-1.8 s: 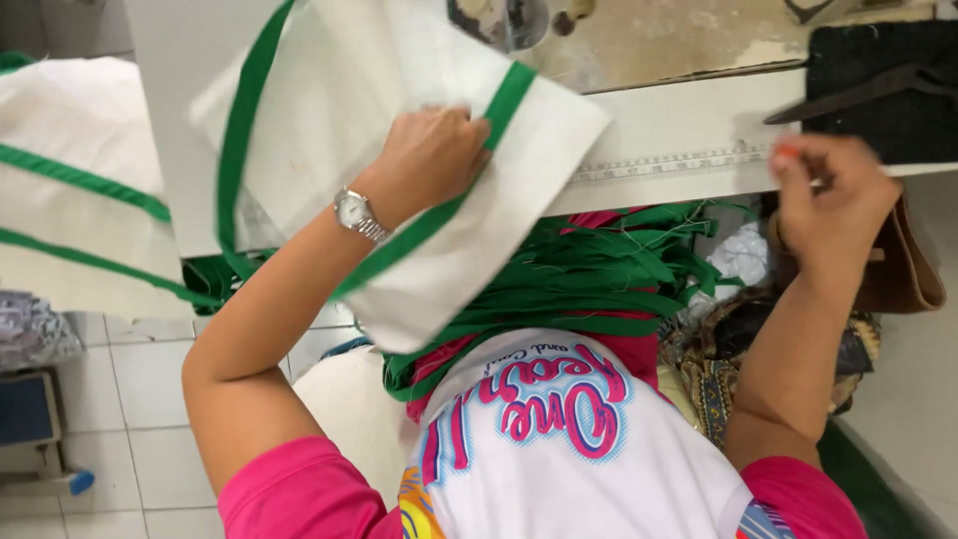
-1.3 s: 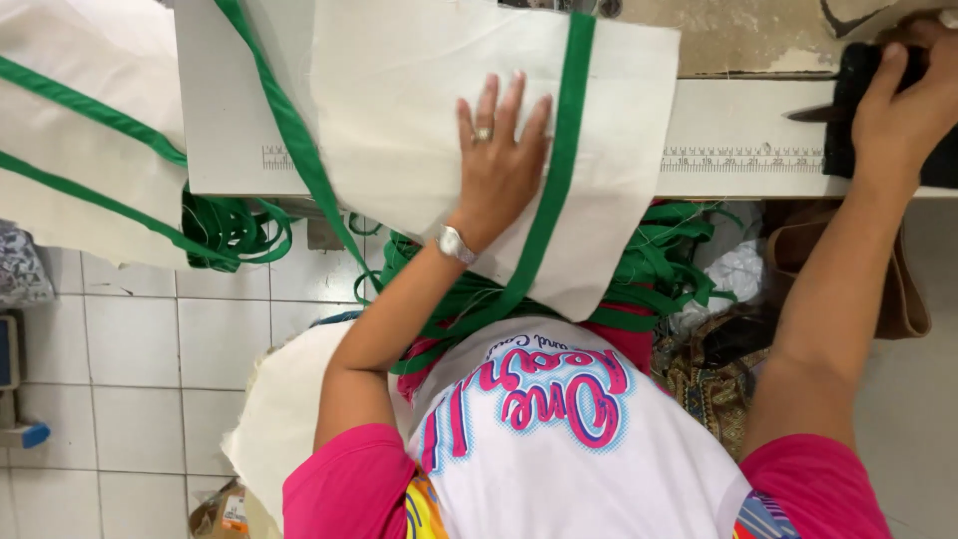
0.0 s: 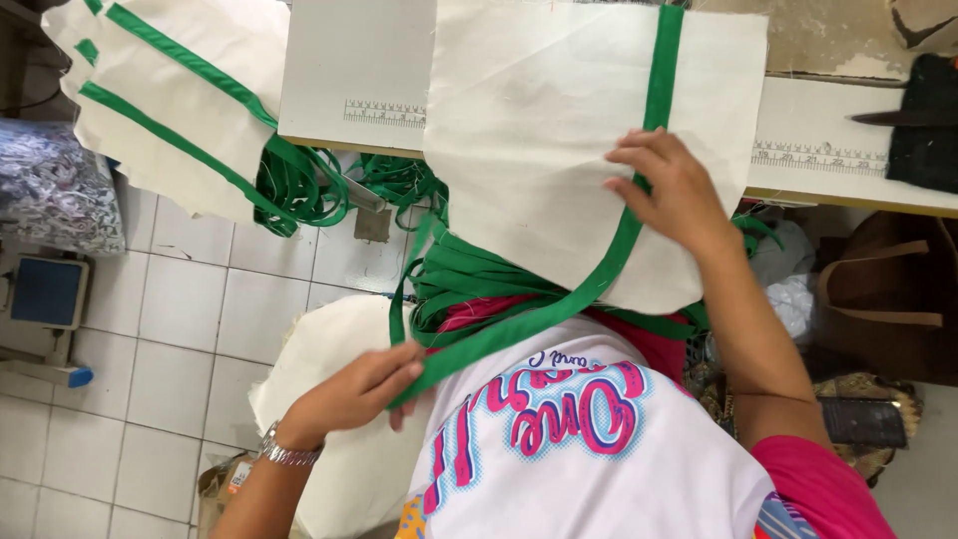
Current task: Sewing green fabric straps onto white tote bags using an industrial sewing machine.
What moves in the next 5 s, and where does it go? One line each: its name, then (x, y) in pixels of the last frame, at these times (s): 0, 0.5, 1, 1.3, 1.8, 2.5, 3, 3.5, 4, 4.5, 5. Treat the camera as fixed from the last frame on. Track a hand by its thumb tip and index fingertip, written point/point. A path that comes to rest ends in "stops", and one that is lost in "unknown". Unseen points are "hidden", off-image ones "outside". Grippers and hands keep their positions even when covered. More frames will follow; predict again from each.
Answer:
white tote bag panel: (587, 147) (586, 128) (586, 128) (586, 128) (588, 128) (586, 126) (634, 129) (641, 129) (660, 133) (662, 121) (663, 123)
green fabric strap: (576, 299) (534, 282) (544, 221) (522, 157) (525, 146) (528, 159) (581, 174) (588, 174) (604, 176) (617, 164) (618, 170)
left hand: (421, 375)/(429, 389) (404, 269)/(372, 286) (501, 182)/(469, 175) (461, 27)/(451, 22) (541, 24)/outside (555, 60)/(548, 13) (600, 82)/(588, 31) (606, 81)/(594, 30) (630, 69)/(620, 19) (641, 47)/outside (643, 49)/outside
right hand: (605, 186)/(602, 166) (633, 271)/(628, 281) (576, 214)/(569, 227) (559, 204)/(550, 184) (522, 210)/(515, 185) (623, 64)/(637, 12) outside unknown

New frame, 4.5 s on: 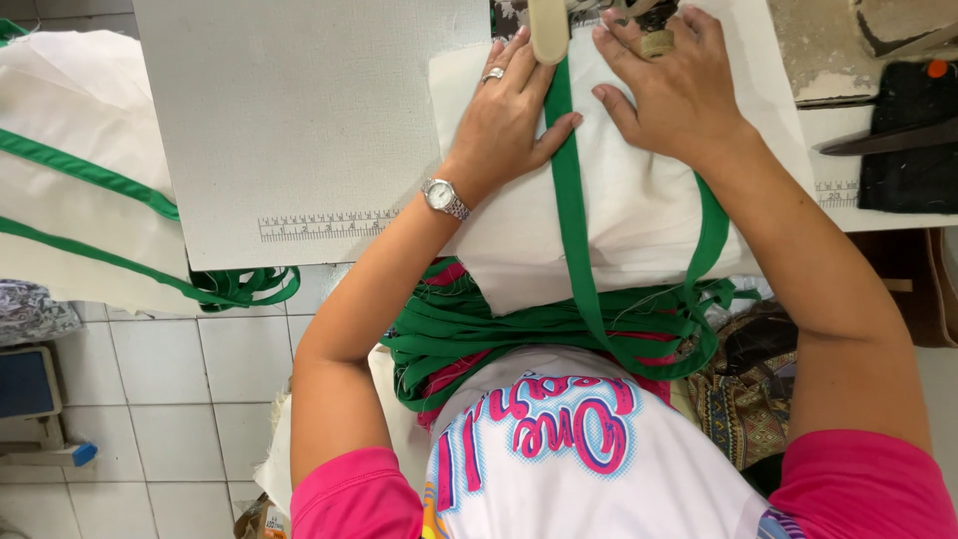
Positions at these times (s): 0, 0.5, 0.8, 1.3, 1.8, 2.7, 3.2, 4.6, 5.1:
green fabric strap: (575, 240) (577, 245) (578, 246) (577, 246) (577, 274) (577, 274) (577, 274) (577, 274) (573, 281)
left hand: (581, 115)/(561, 42) (583, 114)/(564, 42) (581, 110)/(561, 45) (581, 99)/(564, 31) (587, 63)/(582, 58) (586, 108)/(585, 104) (550, 33)/(557, 32) (500, 115)/(521, 97) (547, 164)/(587, 105)
right hand: (598, 85)/(598, 32) (601, 82)/(601, 28) (599, 78)/(599, 24) (709, 94)/(713, 58) (807, 133)/(798, 127) (785, 143)/(777, 132) (782, 140)/(774, 129) (634, 51)/(626, 68) (619, 97)/(615, 96)

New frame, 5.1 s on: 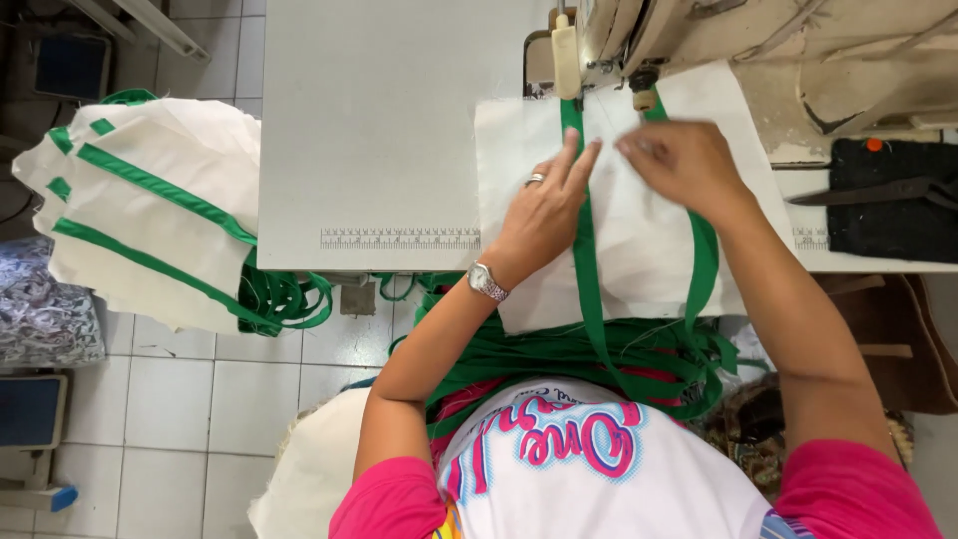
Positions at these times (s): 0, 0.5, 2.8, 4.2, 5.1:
white tote bag panel: (629, 202) (648, 199) (621, 179) (608, 179) (609, 184)
green fabric strap: (587, 277) (601, 290) (581, 247) (572, 234) (571, 240)
left hand: (566, 190)/(599, 141) (625, 188)/(637, 200) (553, 109)/(554, 110) (558, 91)/(552, 90) (554, 91)/(555, 89)
right hand: (624, 141)/(621, 145) (803, 208)/(788, 193) unknown

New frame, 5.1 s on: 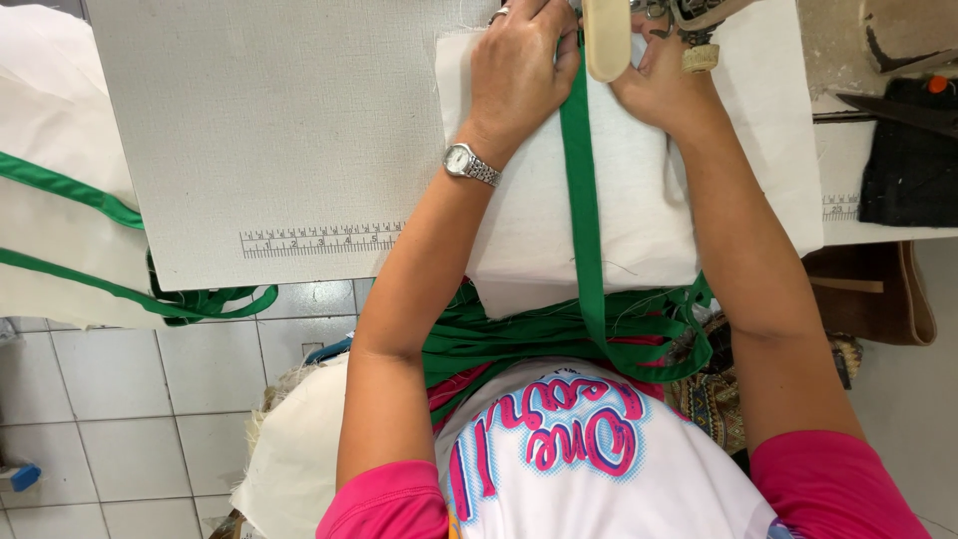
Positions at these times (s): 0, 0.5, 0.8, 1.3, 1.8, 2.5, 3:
right hand: (598, 55)/(616, 33) (601, 53)/(618, 27) (602, 53)/(619, 28) (598, 55)/(618, 30) (600, 43)/(613, 42) (604, 32)/(611, 47) (606, 34)/(617, 48)

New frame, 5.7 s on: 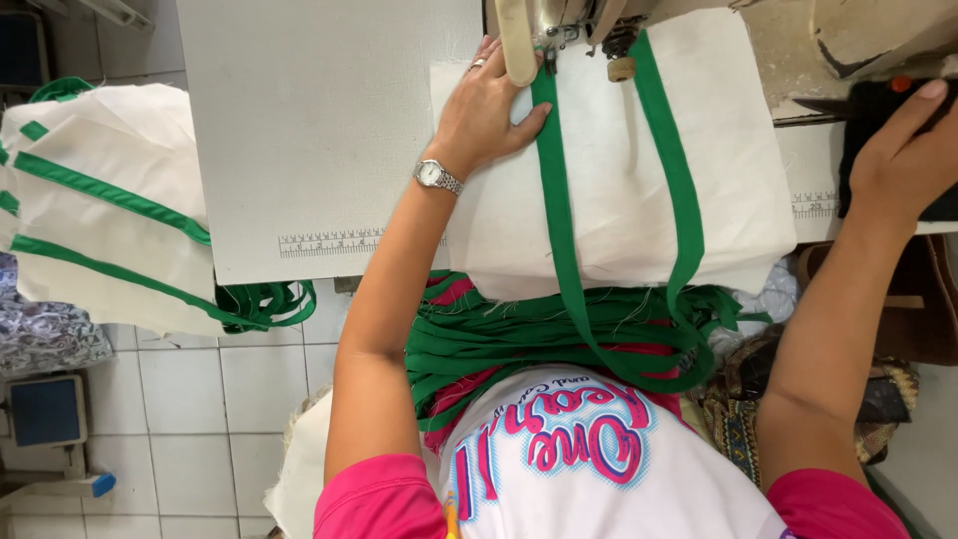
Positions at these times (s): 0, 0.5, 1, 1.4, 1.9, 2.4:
white tote bag panel: (614, 162) (616, 177) (603, 185) (604, 175) (608, 177) (590, 182)
green fabric strap: (561, 247) (563, 240) (555, 263) stops
large black scissors: (853, 108) (853, 108) (853, 108) (874, 109) (738, 107) (795, 79)
left hand: (549, 107)/(541, 63) (543, 134)/(531, 100) (541, 171)/(538, 133) (565, 118)/(605, 94) (611, 122)/(600, 112) (615, 139)/(605, 118)

